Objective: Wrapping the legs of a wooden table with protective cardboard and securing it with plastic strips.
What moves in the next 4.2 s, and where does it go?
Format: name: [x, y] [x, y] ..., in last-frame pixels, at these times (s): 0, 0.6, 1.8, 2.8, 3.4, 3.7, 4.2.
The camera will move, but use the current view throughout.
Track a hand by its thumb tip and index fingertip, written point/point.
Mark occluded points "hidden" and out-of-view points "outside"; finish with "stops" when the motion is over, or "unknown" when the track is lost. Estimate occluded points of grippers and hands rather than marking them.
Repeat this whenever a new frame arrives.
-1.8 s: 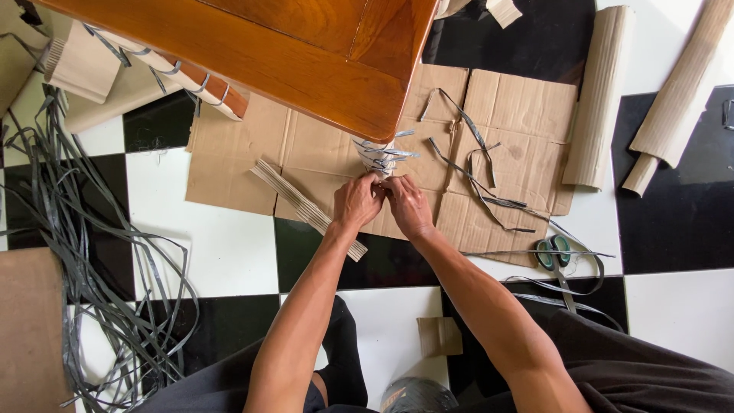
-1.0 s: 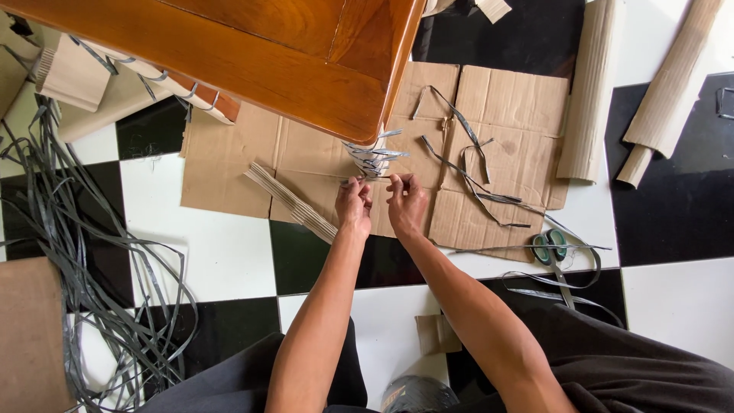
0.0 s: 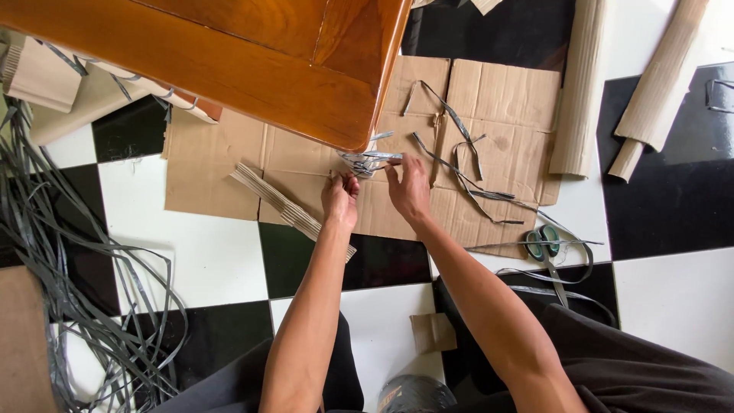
flat narrow corrugated cardboard strip: [290, 210] [290, 210] [290, 210] [290, 210] [290, 210] [290, 210] [276, 207]
left hand: [334, 171]/[340, 173] [363, 174]/[359, 173] [369, 174]/[367, 179] [370, 184]/[367, 180] [359, 178]/[355, 177] [353, 196]/[349, 194] [333, 238]/[328, 229]
right hand: [388, 168]/[390, 164] [377, 170]/[376, 174] [372, 179]/[368, 183] [375, 178]/[370, 185] [386, 170]/[380, 178] [443, 176]/[445, 171] [469, 185]/[473, 178]

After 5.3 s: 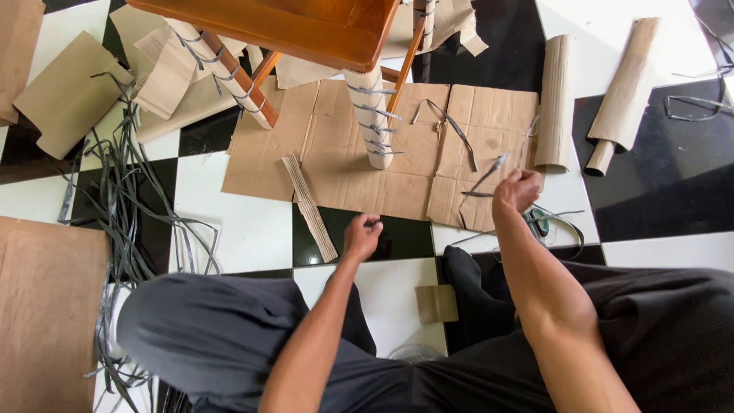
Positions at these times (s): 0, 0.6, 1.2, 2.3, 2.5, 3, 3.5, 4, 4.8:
dark plastic strip: [528, 143] [451, 172] [399, 183] [390, 205] [391, 201] hidden hidden hidden [337, 186]
bent grey plastic strip: [452, 123] [452, 123] [452, 123] [452, 123] [452, 123] [452, 123] [435, 126] [395, 144] [387, 163]
curved dark plastic strip: [482, 180] [444, 163] stops
left hand: [380, 226]/[378, 219] [257, 110]/[260, 104] [343, 196]/[348, 186] [370, 209]/[364, 206] [368, 204]/[365, 206] [352, 207]/[351, 206] [340, 190]/[341, 185] [355, 206]/[356, 196] [387, 196]/[391, 200]
right hand: [516, 170]/[517, 172] [447, 182]/[447, 184] [407, 196]/[403, 192] [395, 206]/[388, 199] [396, 204]/[389, 197] [434, 187]/[434, 173] [454, 171]/[456, 170] [401, 181]/[398, 177] [382, 207]/[380, 213]

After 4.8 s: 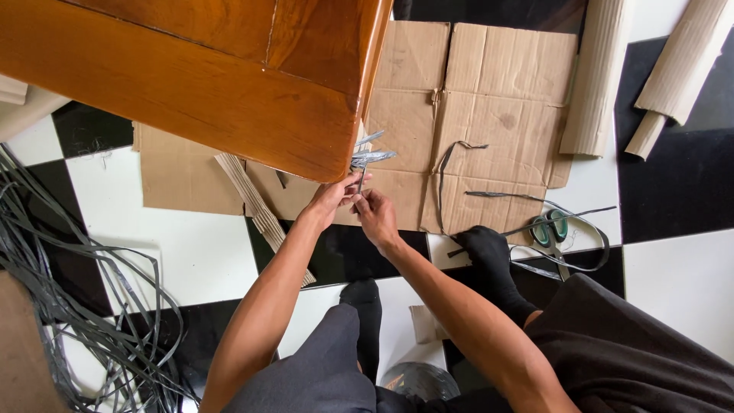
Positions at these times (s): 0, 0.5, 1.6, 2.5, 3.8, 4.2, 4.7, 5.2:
bent grey plastic strip: [360, 184] [361, 179] [356, 183] [350, 171] [356, 175] [355, 173] [363, 167] [363, 166]
left hand: [360, 174]/[366, 175] [360, 182]/[366, 184] [349, 199]/[357, 196] [330, 174]/[341, 181] [360, 183]/[358, 179] [340, 177]/[335, 173] [332, 178]/[324, 170] [333, 183]/[333, 178]
right hand: [355, 195]/[353, 203] [368, 186]/[369, 187] [363, 179]/[361, 178] [359, 174]/[359, 177] [363, 180]/[360, 177] [367, 175]/[368, 178] [376, 169]/[376, 174] [377, 164]/[370, 169]

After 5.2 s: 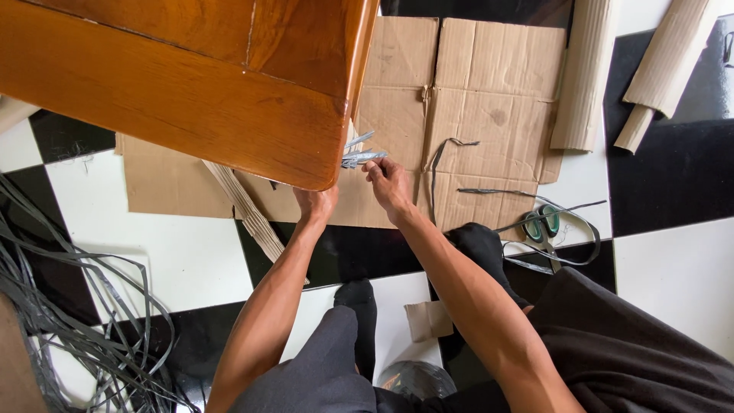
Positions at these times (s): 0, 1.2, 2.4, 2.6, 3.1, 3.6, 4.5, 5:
bent grey plastic strip: [356, 165] [352, 181] [352, 179] [357, 184] [361, 167] [363, 163] [354, 174] [360, 175]
left hand: [325, 182]/[325, 177] [349, 165]/[350, 166] [349, 177]/[336, 168] [351, 175]/[348, 172] [351, 179]/[350, 177] [349, 174]/[336, 161] [351, 169]/[344, 170] [350, 171]/[346, 171]
right hand: [370, 165]/[363, 170] [356, 189]/[349, 194] [357, 171]/[356, 174] [363, 167]/[362, 174] [375, 163]/[371, 170] [374, 163]/[375, 164] [360, 174]/[358, 186] [360, 182]/[357, 191]

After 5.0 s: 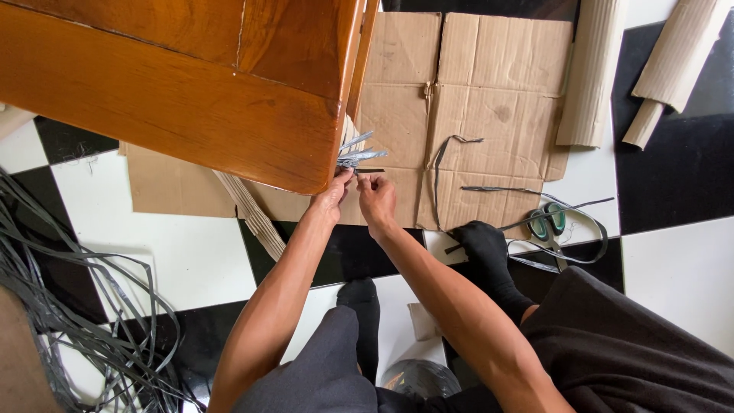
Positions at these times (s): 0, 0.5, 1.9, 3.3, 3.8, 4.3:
bent grey plastic strip: [360, 171] [355, 170] [354, 168] [273, 157] stops
left hand: [352, 167]/[348, 167] [353, 170]/[349, 170] [342, 176]/[337, 172] [78, 371]/[46, 344] [290, 284]/[299, 268] [341, 287]/[347, 266]
right hand: [362, 178]/[358, 187] [364, 171]/[356, 177] [371, 164]/[363, 172] outside [637, 136]/[658, 138] [629, 145]/[646, 147]

